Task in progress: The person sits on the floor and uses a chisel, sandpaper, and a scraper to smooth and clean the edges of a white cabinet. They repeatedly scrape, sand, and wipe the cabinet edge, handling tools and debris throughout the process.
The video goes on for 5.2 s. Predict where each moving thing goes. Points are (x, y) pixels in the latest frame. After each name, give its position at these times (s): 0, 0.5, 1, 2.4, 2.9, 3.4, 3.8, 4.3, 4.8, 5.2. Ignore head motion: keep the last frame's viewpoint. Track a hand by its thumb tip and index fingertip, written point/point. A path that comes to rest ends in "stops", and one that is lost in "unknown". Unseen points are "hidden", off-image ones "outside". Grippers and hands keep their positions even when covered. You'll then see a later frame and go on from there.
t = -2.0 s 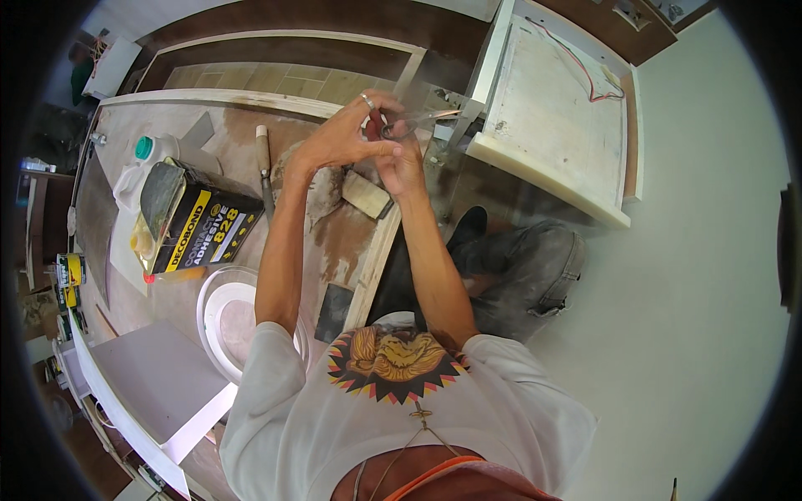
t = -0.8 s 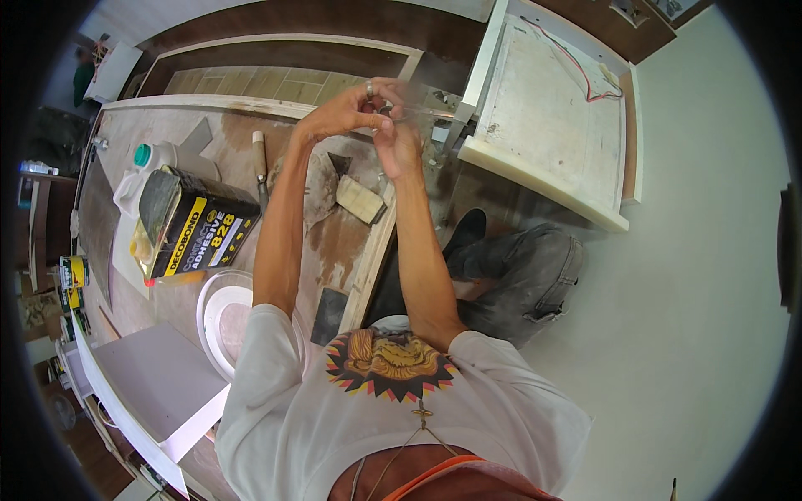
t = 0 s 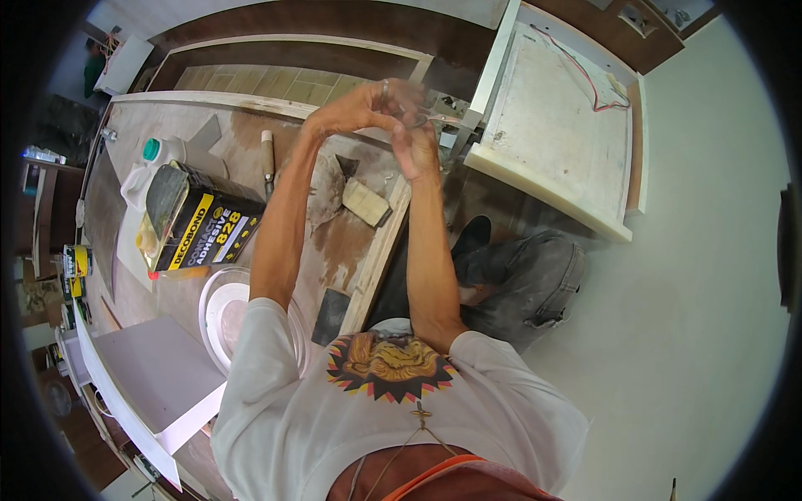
black-handled scissors: (426, 116) (429, 121) (427, 116) (438, 155) (451, 197) (453, 204) (421, 218) (317, 239) (334, 267) (331, 267)
wide scraper with wooden handle: (363, 198) (363, 198) (363, 198) (363, 198) (363, 198) (363, 198) (363, 198) (355, 190) (387, 175) (390, 197)
left hand: (402, 134)/(410, 117) (400, 138)/(408, 123) (399, 135)/(408, 117) (422, 134)/(424, 128) (465, 136)/(461, 138) (464, 132)/(465, 131) (424, 192)/(417, 173) (322, 246)/(314, 240) (337, 232)/(330, 213) (386, 176)/(385, 158)
right hand: (408, 117)/(406, 98) (405, 121)/(405, 103) (401, 117)/(406, 96) (435, 174)/(405, 156) (435, 211)/(429, 207) (440, 218)/(441, 213) (425, 227)/(432, 213) (358, 210)/(362, 167) (387, 199)/(398, 165) (397, 180)/(401, 176)

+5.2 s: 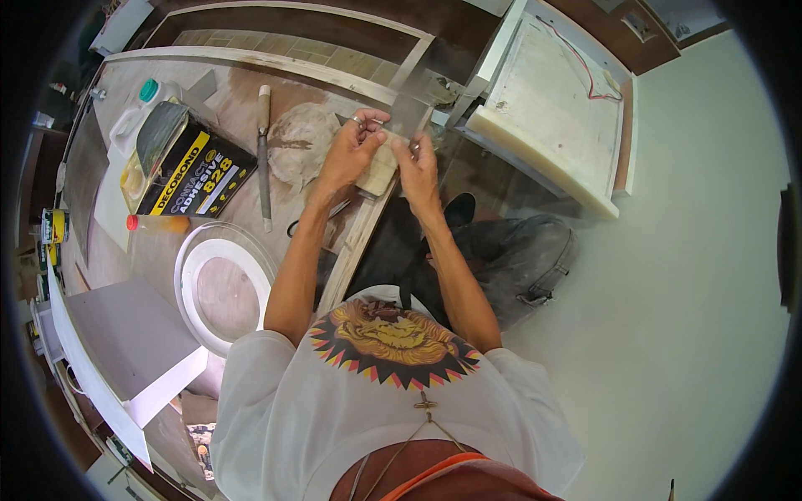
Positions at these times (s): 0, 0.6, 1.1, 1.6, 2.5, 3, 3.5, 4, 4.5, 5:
wide scraper with wooden handle: (387, 157) (401, 140) (399, 118) (406, 102) (420, 107) (426, 119) (423, 120) (408, 126) (376, 144) (368, 153)
left hand: (385, 135)/(387, 119) (398, 159)/(394, 120) (392, 115)/(400, 115) (405, 90)/(407, 92) (408, 95)/(412, 99) (419, 109)/(419, 110) (413, 109)/(416, 110) (394, 116)/(396, 118) (364, 137)/(367, 139) (358, 148)/(361, 146)
right hand: (396, 141)/(399, 138) (424, 113)/(415, 116) (437, 108)/(432, 106) (451, 100)/(446, 100) (448, 103)/(433, 98) (453, 106)/(441, 97) (450, 108)/(434, 111) (462, 127)/(454, 115) (469, 100)/(460, 90) (477, 110)/(468, 105)

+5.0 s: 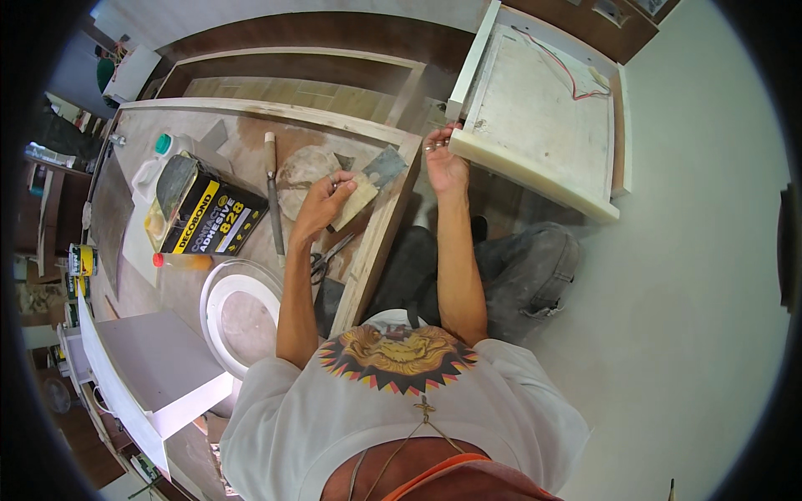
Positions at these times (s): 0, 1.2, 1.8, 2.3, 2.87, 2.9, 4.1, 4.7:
wide scraper with wooden handle: (366, 188) (485, 141) (489, 122) (502, 130) (490, 116) (491, 116) (487, 110) (487, 117)
left hand: (355, 184)/(359, 182) (451, 160)/(456, 148) (428, 108)/(448, 117) (466, 98)/(466, 99) (459, 118)/(455, 105) stops
right hand: (464, 132)/(456, 129) (469, 157)/(492, 111) (487, 135)/(483, 101) (490, 114)/(489, 88) (485, 129)/(484, 97) (484, 130)/(483, 97) (481, 122)/(482, 93) (483, 132)/(479, 101)

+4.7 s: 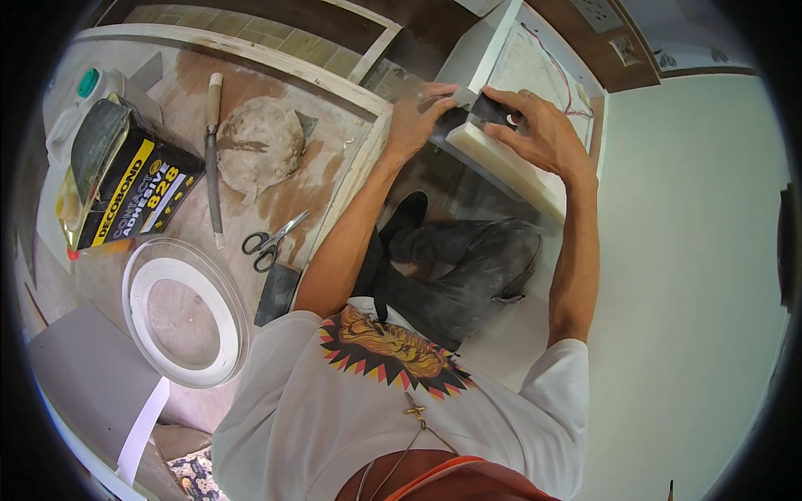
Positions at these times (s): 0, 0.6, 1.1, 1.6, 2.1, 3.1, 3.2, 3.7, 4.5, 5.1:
wide scraper with wooden handle: (495, 115) (499, 118) (497, 112) (494, 115) (511, 92) (493, 117) (493, 116) (495, 119) (495, 115) (551, 86)
right hand: (489, 130)/(489, 95) (492, 129)/(492, 95) (489, 123)/(491, 96) (486, 127)/(486, 93) (492, 100)/(497, 67) (488, 128)/(487, 94) (488, 128)/(488, 93) (493, 131)/(490, 96) (489, 129)/(487, 92) (528, 88)/(543, 59)

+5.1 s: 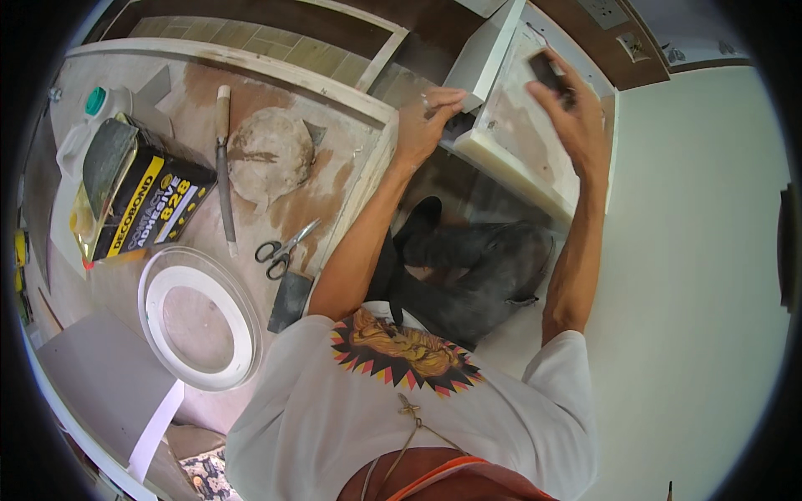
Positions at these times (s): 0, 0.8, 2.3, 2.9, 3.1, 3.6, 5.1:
wide scraper with wooden handle: (554, 83) (335, 192) (249, 285) (266, 282) stops
long metal file with wooden handle: (223, 170) (223, 170) (245, 155) (427, 134) (428, 143) (422, 145) (436, 135)
left hand: (457, 108)/(462, 97) (348, 213)/(324, 183) (229, 269)/(224, 248) (303, 42)/(313, 22) (475, 5)/outside (517, 60)/(521, 50) (521, 73)/(527, 64)
right hand: (529, 87)/(544, 55) (339, 173)/(341, 134) (249, 143)/(244, 140) (408, 153)/(405, 146) (407, 153)/(408, 142) (400, 148)/(407, 129) (400, 157)/(406, 139)

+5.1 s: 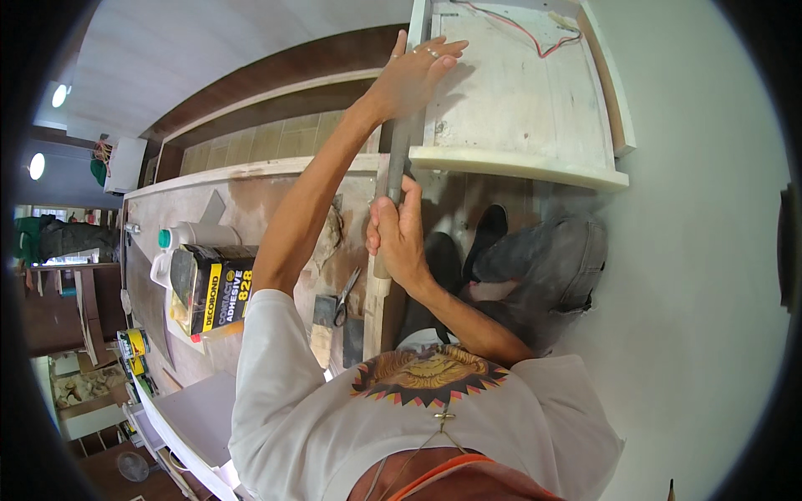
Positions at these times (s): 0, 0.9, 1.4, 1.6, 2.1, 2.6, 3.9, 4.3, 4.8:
long metal file with wooden handle: (396, 169) (395, 159) (382, 151) (416, 176) (393, 187) (392, 168) (403, 175) (392, 175) (441, 185)
left hand: (450, 62)/(463, 45) (449, 47)/(465, 37) (388, 19)/(407, 6) (389, 111)/(397, 90) (378, 62)/(393, 50) (442, 44)/(452, 34) (457, 55)/(470, 47) (350, 61)/(357, 45) (385, 128)/(391, 112)
right hand: (380, 200)/(384, 182) (379, 185)/(383, 167) (370, 182)/(375, 162) (399, 208)/(407, 181) (379, 209)/(383, 188) (376, 189)/(381, 168) (389, 195)/(392, 179) (380, 207)/(386, 181) (428, 207)/(431, 181)

